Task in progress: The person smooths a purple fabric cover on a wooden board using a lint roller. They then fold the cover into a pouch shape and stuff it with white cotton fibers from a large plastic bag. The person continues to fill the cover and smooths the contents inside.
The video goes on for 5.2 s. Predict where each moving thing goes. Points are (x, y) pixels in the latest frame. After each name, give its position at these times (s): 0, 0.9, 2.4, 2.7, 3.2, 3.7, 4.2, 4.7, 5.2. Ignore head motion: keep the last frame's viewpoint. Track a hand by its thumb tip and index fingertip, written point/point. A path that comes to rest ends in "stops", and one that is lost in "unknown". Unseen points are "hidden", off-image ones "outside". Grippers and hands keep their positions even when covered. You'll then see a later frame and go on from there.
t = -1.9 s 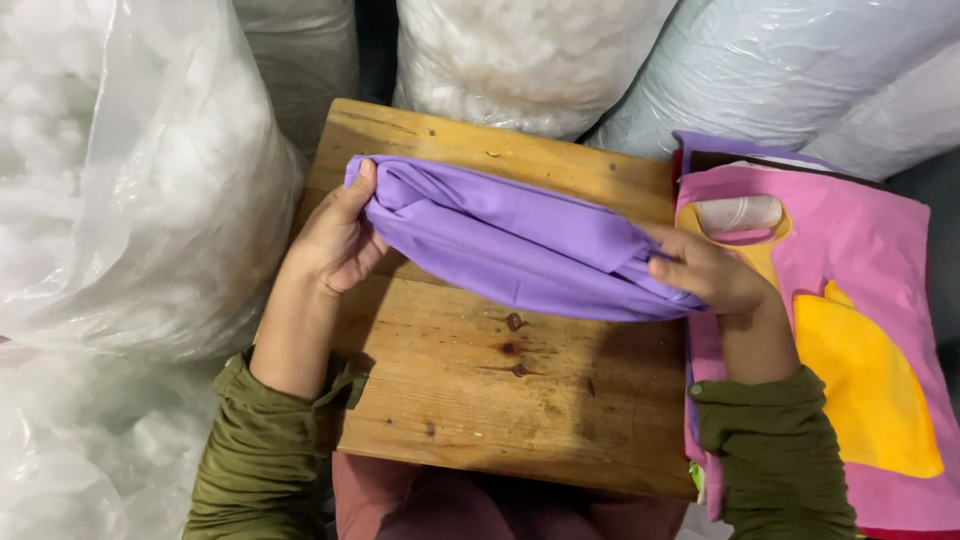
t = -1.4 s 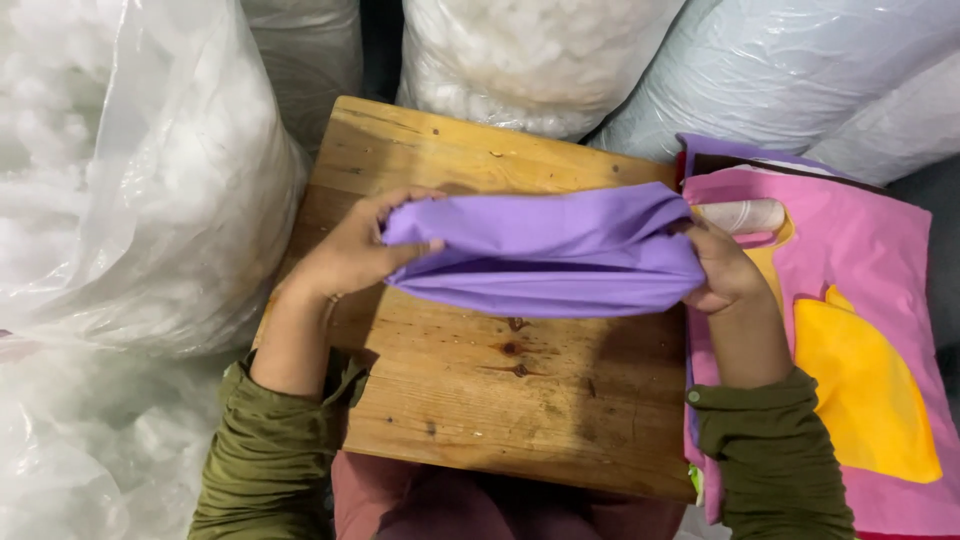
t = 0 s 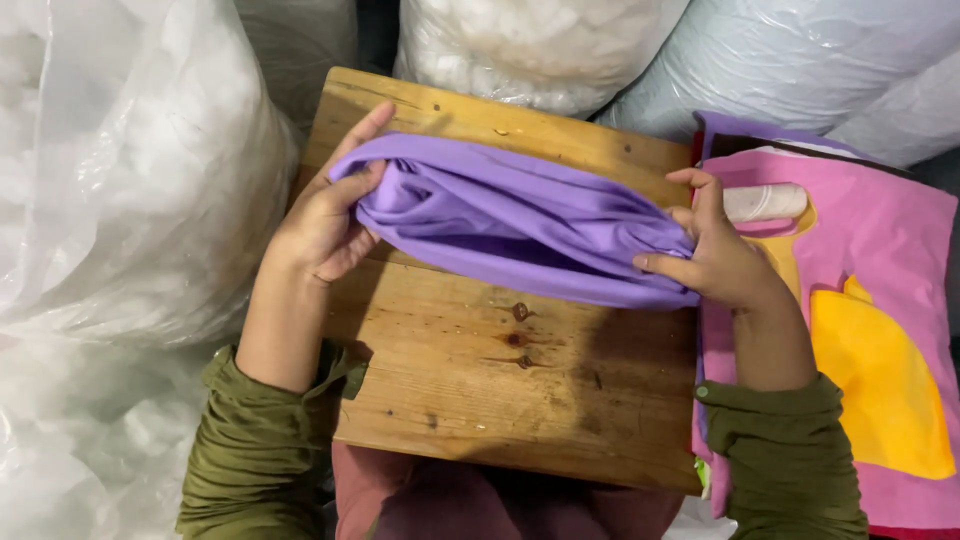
purple fabric cover: (518, 222) (516, 237) (533, 272) (528, 275) (531, 293) (540, 303) (532, 299) (504, 282) (489, 321)
left hand: (388, 169)/(388, 111) (498, 273)/(504, 277) (520, 294)/(528, 262) (417, 168)/(414, 160) (437, 199)/(447, 178) (480, 241)/(475, 214) (500, 289)/(495, 255) (496, 345)/(457, 232) (485, 396)/(507, 298)
right hand: (653, 238)/(658, 188) (579, 274)/(551, 263) (627, 240)/(628, 203) (569, 278)/(561, 266) (570, 399)/(521, 282) (551, 313)/(535, 251) (561, 384)/(528, 276) (551, 352)/(519, 257) (449, 240)/(437, 195)

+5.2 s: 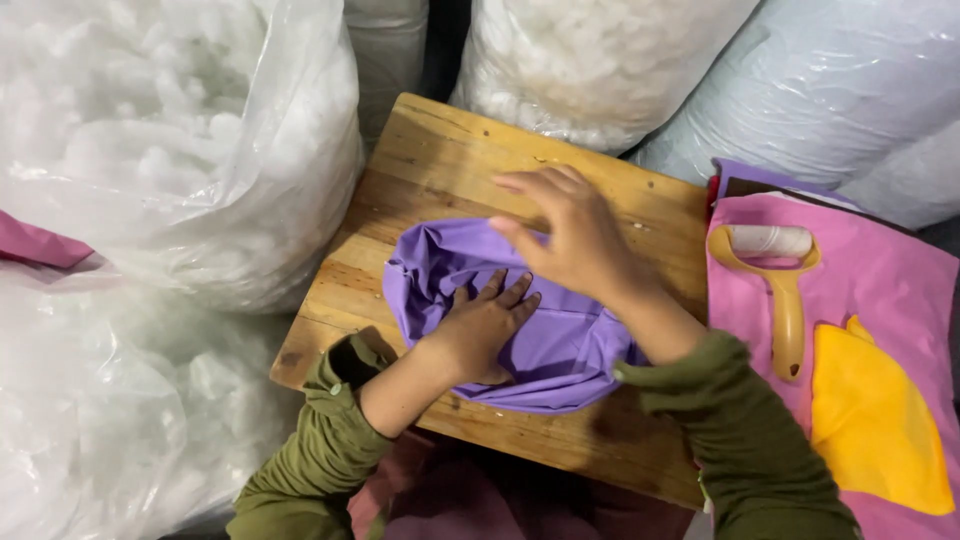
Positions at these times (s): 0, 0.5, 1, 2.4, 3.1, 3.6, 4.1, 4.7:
purple fabric cover: (518, 315) (513, 305) (516, 305) (567, 268) stops
clear plastic bag of stuffing: (127, 408) (127, 408) (127, 408) (127, 408) (145, 387) (121, 376) (218, 355) (253, 351)
left hand: (505, 384)/(534, 298) (509, 386)/(549, 293) (490, 317)/(495, 267) (97, 511)/(59, 462) outside outside outside outside
right hand: (498, 228)/(495, 189) (476, 186)/(470, 197) (546, 357)/(528, 287) (328, 456)/(298, 442) (249, 400)/(148, 257) (301, 412)/(198, 332) (212, 435)/(31, 455) (311, 344)/(269, 334)

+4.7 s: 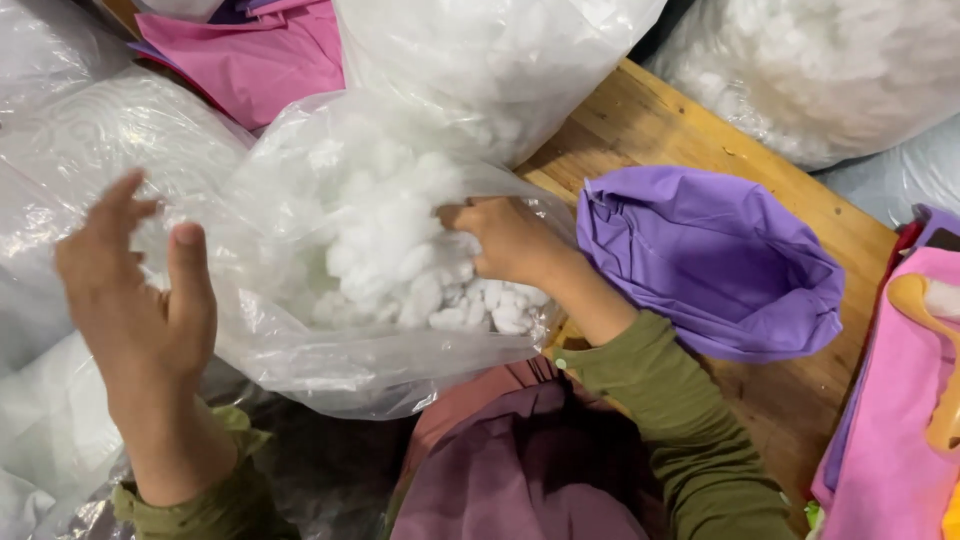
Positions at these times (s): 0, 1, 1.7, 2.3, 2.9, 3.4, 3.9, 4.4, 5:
purple fabric cover: (710, 262) (710, 262) (710, 262) (710, 262) (710, 262) (710, 262) (710, 262) (710, 262) (772, 262)
clear plastic bag of stuffing: (375, 258) (328, 264) (341, 262) stops
handful of white stuffing: (435, 255) (637, 228) (728, 274) (768, 241) (783, 257) (767, 270) (746, 270) (747, 255) (766, 264)
left hand: (194, 230)/(171, 214) (412, 313)/(369, 221) (702, 274)/(734, 245) (792, 316)/(826, 280) (768, 266)/(791, 247) (749, 278)/(763, 237) (722, 272)/(719, 239) (742, 297)/(725, 282) (686, 150)/(653, 173)
right hand: (482, 257)/(450, 237) (667, 256)/(656, 252) (721, 312)/(717, 265) (806, 302)/(807, 291) (823, 297)/(817, 264) (811, 279)/(788, 246) (758, 296)/(749, 250) (765, 272)/(752, 248) (857, 304)/(876, 330)

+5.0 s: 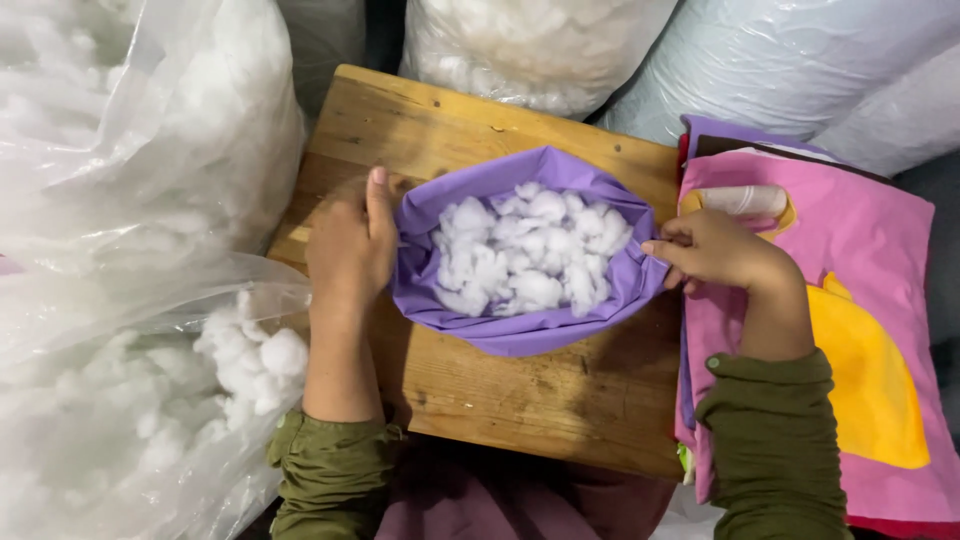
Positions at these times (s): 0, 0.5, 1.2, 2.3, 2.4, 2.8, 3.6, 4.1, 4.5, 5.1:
purple fabric cover: (528, 251) (532, 205) (558, 243) (529, 239) (527, 246) (526, 253) (534, 263) stops
clear plastic bag of stuffing: (138, 399) (138, 399) (138, 399) (138, 399) (138, 399) (138, 399) (138, 399) (138, 399) (138, 399) (159, 374)
handful of white stuffing: (528, 252) (528, 212) (536, 251) (536, 230) (523, 239) (527, 246) (537, 255) (516, 273) stops
left hand: (387, 174)/(390, 198) (354, 171)/(319, 132) (430, 245)/(477, 239) (508, 253)/(525, 214) (486, 268)/(491, 226) (483, 260)/(478, 259) (523, 296)/(524, 248) (495, 390)/(472, 354) outside (170, 473)/outside
right hand: (644, 243)/(668, 262) (711, 173)/(702, 182) (560, 312)/(548, 260) (544, 281)/(528, 205) (563, 290)/(535, 206) (561, 276)/(552, 266) (558, 249)/(552, 232) (484, 287)/(474, 283) (294, 401)/(177, 348) (198, 450)/(96, 399)

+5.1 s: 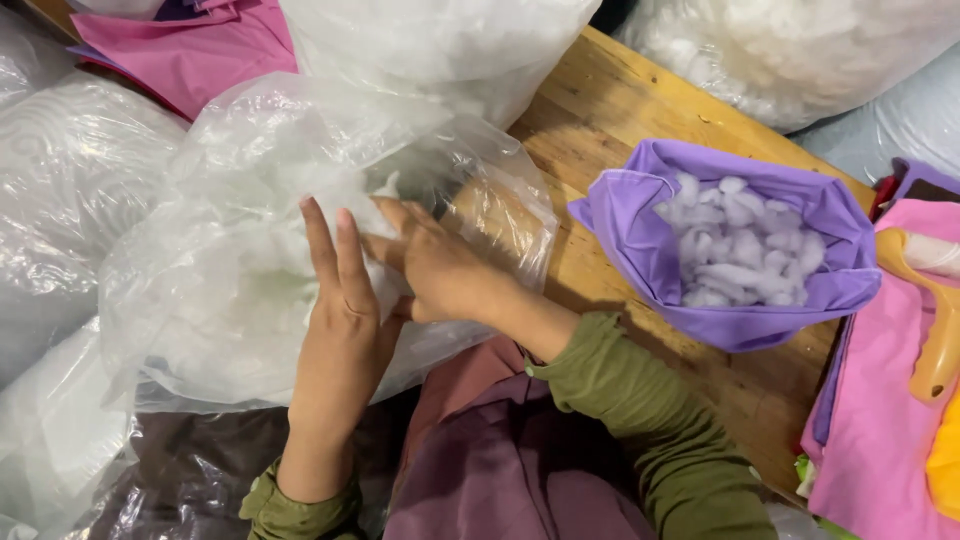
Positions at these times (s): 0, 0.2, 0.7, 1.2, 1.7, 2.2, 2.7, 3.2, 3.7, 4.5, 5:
clear plastic bag of stuffing: (315, 247) (314, 248) (274, 260) stops
handful of white stuffing: (387, 252) (384, 244) (496, 241) (807, 211) (743, 239) (729, 247) (745, 243) (775, 235) (777, 232) (724, 237) (758, 221)
left hand: (398, 312)/(338, 215) (380, 328)/(396, 219) (541, 345)/(447, 227) (826, 250)/(882, 155) (703, 332)/(739, 192) (687, 223)/(705, 199) (744, 276)/(812, 201) (702, 203)/(744, 170) (758, 239)/(795, 145) (671, 256)/(704, 222) (712, 252)/(749, 190)
right hand: (401, 307)/(350, 235) (423, 272)/(399, 253) (516, 236)/(523, 232) (814, 204)/(819, 206) (803, 275)/(773, 248) (786, 266)/(779, 240) (741, 259)/(768, 234) (824, 223)/(875, 214) (777, 264)/(808, 211) (730, 269)/(734, 215) (783, 252)/(779, 197)

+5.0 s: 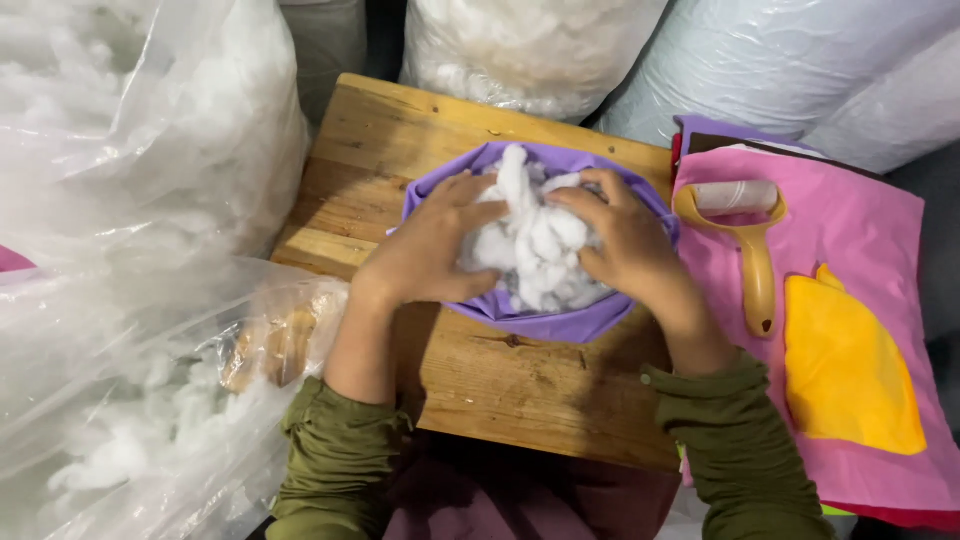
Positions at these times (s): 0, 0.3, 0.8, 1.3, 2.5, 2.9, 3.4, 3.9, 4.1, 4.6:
purple fabric cover: (537, 241) (537, 241) (537, 241) (538, 240) (548, 223) (526, 231) (532, 234) stops
handful of white stuffing: (537, 235) (539, 230) (546, 228) (546, 236) (553, 223) (534, 228) (547, 225) (531, 225) (532, 225) (539, 224)
left hand: (495, 284)/(510, 212) (509, 258)/(526, 229) (529, 243)/(544, 197) (424, 179)/(396, 213) (407, 142)/(353, 105) (509, 270)/(511, 253) (520, 270)/(528, 217) (481, 243)/(494, 231) (480, 272)/(490, 242) (537, 258)/(548, 235)
right hand: (580, 252)/(553, 203) (545, 265)/(542, 257) (582, 241)/(572, 227) (687, 200)/(679, 215) (725, 210)/(707, 184) (555, 298)/(541, 261) (575, 243)/(572, 187) (519, 277)/(510, 246) (532, 252)/(526, 224) (575, 280)/(569, 267)

